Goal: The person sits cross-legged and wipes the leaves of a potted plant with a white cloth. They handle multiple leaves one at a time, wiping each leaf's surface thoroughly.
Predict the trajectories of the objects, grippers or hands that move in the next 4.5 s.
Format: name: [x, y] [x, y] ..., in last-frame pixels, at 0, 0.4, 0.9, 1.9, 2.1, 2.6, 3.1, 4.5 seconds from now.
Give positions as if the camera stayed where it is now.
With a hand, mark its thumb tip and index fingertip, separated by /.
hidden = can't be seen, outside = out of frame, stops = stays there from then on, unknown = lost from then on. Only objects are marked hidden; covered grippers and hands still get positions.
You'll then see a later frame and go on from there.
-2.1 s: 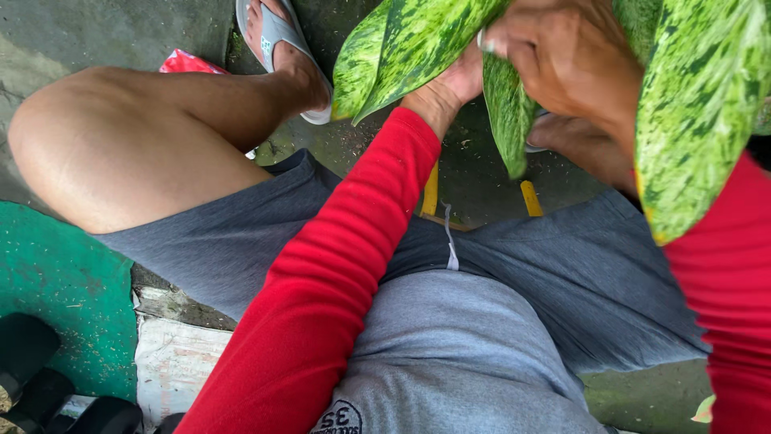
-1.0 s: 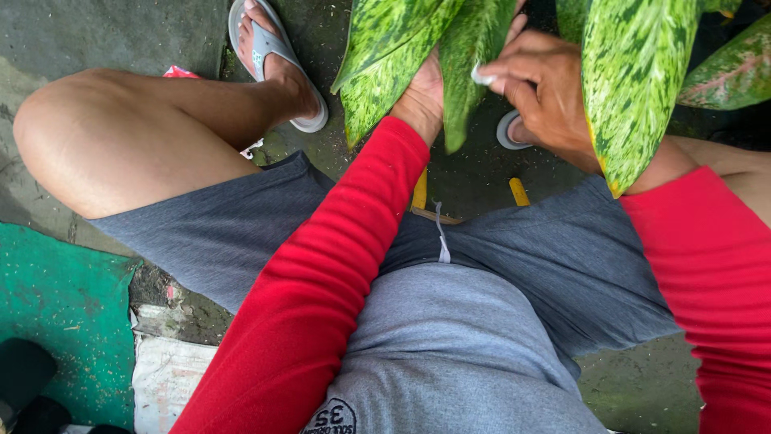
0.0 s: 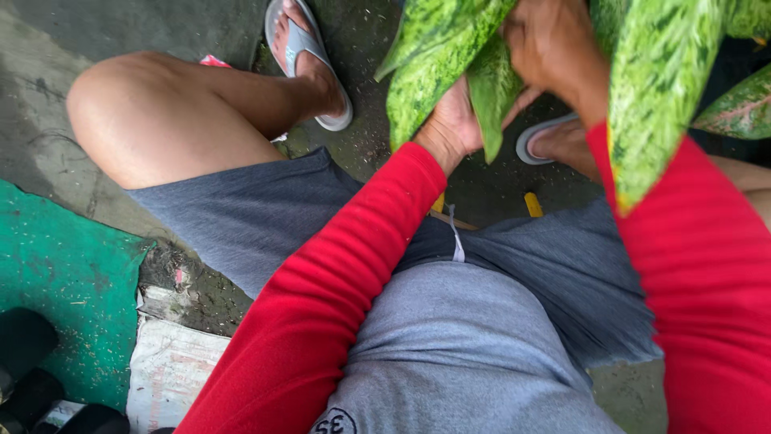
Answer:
small white cloth: [496, 133] [483, 159] [496, 106] [502, 192] [564, 158] [594, 138] [540, 196] [508, 192]
left hand: [469, 38]/[514, 33] [460, 43]/[525, 39] [451, 55]/[519, 55] [451, 75]/[510, 87] [498, 123]/[512, 123] [468, 207]/[460, 206] [310, 28]/[296, 8] [482, 42]/[482, 43]
right hand: [521, 18]/[512, 25] [503, 165]/[483, 158] [519, 114]/[504, 110] [518, 209]/[504, 195] [578, 172]/[566, 153] [608, 157]/[600, 137] [552, 203]/[542, 198] [526, 202]/[513, 195]

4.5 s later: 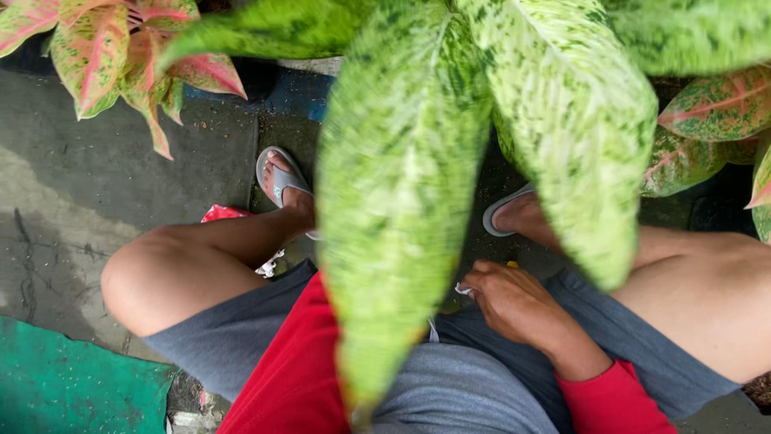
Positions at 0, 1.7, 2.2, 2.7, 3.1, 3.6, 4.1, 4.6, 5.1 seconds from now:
left hand: [431, 160]/[433, 159] [345, 142]/[383, 146] [339, 135]/[380, 129] [324, 144]/[365, 134] [325, 143]/[364, 133] [339, 130]/[375, 118] [338, 138]/[372, 123] [330, 147]/[364, 129] [327, 155]/[358, 136]
right hand: [481, 297]/[469, 292] [427, 137]/[432, 141] unknown

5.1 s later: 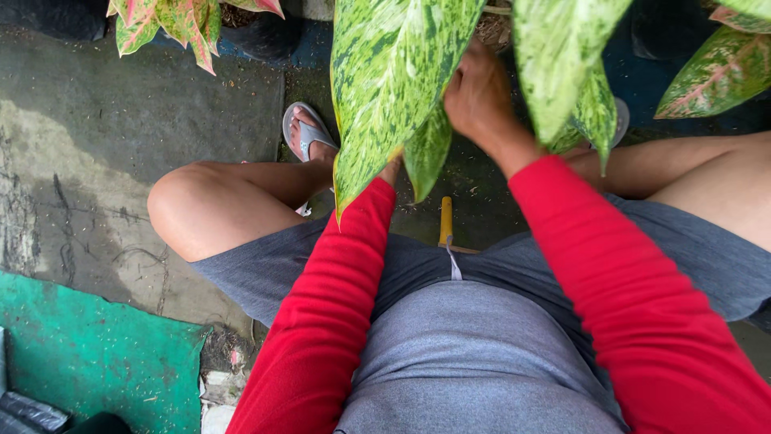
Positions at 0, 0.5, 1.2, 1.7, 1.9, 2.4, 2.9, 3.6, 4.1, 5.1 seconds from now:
small white cloth: hidden hidden hidden [459, 69] [456, 75] [448, 91] [422, 104] hidden hidden hidden
left hand: [359, 90]/[392, 70] [360, 92]/[390, 70] [347, 78]/[391, 51] [355, 102]/[419, 74] [342, 115]/[409, 85] [318, 116]/[386, 82] [315, 111]/[385, 79] [335, 90]/[406, 65] [348, 91]/[404, 66] [314, 107]/[398, 81]
right hand: [451, 67]/[440, 71] [447, 38]/[454, 25] [429, 65]/[436, 41] [464, 68]/[455, 61] [444, 108]/[445, 115] [449, 85]/[450, 88] [424, 103]/[419, 99] [486, 16]/[483, 15] [458, 69]/[463, 48] [428, 110]/[422, 106]

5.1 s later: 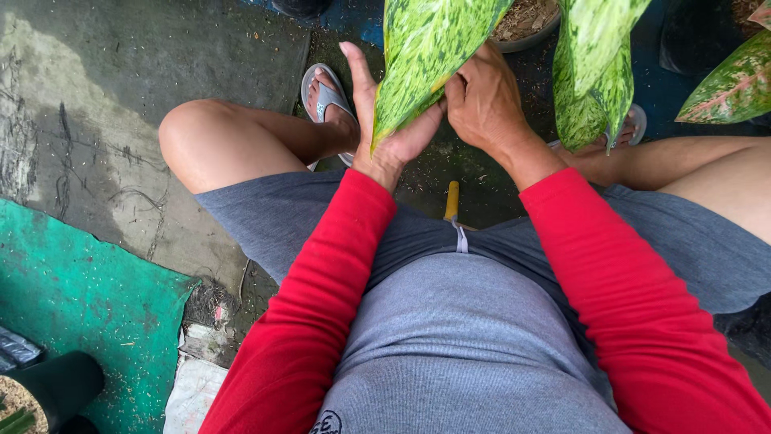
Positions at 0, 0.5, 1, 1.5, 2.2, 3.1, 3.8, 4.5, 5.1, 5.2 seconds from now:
small white cloth: hidden [420, 104] [393, 147] [488, 184] [508, 196] outside outside outside outside outside
left hand: [344, 49]/[430, 33] [331, 63]/[419, 45] [328, 70]/[425, 53] [332, 42]/[332, 31] outside outside [467, 18]/outside [469, 21]/outside [463, 30]/outside [461, 33]/outside
right hand: [454, 72]/[448, 68] [426, 106]/[422, 100] [412, 158]/[393, 144] [498, 193]/[488, 179] [534, 208]/[517, 192] outside outside outside outside outside

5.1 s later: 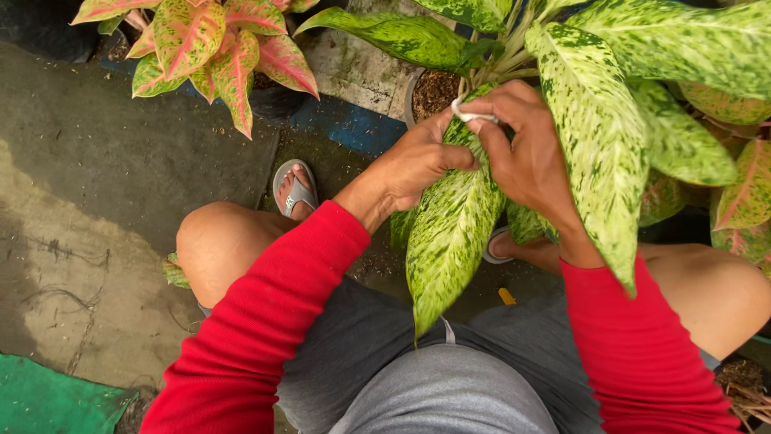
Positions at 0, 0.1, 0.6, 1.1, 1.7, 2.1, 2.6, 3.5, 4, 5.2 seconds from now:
small white cloth: [470, 115] [481, 84] [487, 87] [482, 100] [465, 100] [473, 82] [453, 84] [473, 94] [468, 76] [455, 50]
left hand: [471, 163]/[469, 109] [468, 163]/[466, 105] [466, 166]/[475, 97] [462, 167]/[472, 92] [449, 160]/[461, 94] [448, 156]/[462, 90] [378, 79]/[431, 64] [353, 99]/[460, 102] [342, 94]/[461, 104] [416, 83]/[425, 74]
right hand: [481, 110]/[469, 104] [486, 102]/[475, 96] [497, 99]/[494, 83] [488, 105]/[481, 92] [473, 103]/[472, 84] [484, 93]/[478, 82] [467, 105]/[459, 98] [474, 111]/[478, 88] [482, 93]/[475, 68] [473, 62]/[464, 50]

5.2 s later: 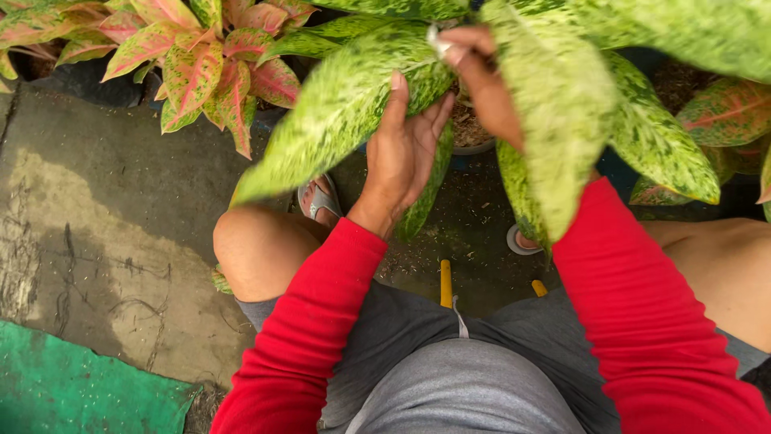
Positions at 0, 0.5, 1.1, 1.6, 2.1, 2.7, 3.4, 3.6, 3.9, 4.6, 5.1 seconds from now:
small white cloth: [438, 42] [424, 101] [458, 35] [436, 47] [394, 65] [326, 127] [416, 69] [417, 75] [393, 85] [426, 81] [415, 74]
left hand: [396, 81]/[416, 70] [399, 72]/[448, 73] [377, 88]/[421, 65] [351, 93]/[406, 70] [330, 107]/[376, 87] [303, 125]/[353, 112] [296, 132]/[322, 107] [303, 131]/[320, 105] [306, 126]/[315, 97] [320, 111]/[341, 82] [342, 140]/[372, 103]
right hand: [457, 52]/[449, 41] [444, 98]/[434, 81] [465, 62]/[456, 42] [439, 64]/[436, 40] [402, 84]/[398, 59] [359, 136]/[349, 107] [418, 88]/[426, 51] [414, 95]/[420, 62] [408, 99]/[407, 75] [423, 93]/[421, 65] [421, 100]/[418, 75]

